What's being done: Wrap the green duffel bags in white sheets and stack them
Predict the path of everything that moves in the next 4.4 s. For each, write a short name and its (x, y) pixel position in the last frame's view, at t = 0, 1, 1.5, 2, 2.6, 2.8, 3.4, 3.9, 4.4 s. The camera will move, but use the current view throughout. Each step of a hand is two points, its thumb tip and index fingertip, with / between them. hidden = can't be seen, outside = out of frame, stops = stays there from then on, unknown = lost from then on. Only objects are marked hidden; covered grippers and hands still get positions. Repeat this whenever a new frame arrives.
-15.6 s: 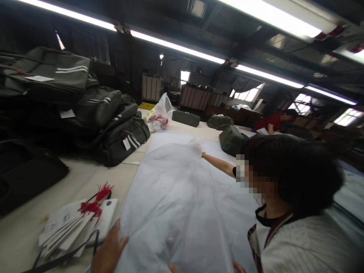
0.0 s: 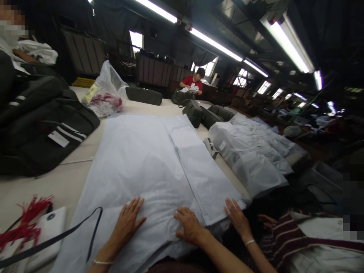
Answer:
left hand: (142, 216)/(143, 201) (137, 239)/(147, 206) unknown
right hand: (205, 221)/(199, 210) (178, 213)/(177, 208) (186, 159)/(186, 152) (176, 153)/(176, 146) (176, 156)/(177, 146) (176, 155)/(177, 146) (177, 155)/(177, 146) (180, 147)/(179, 143) (194, 196)/(196, 194)

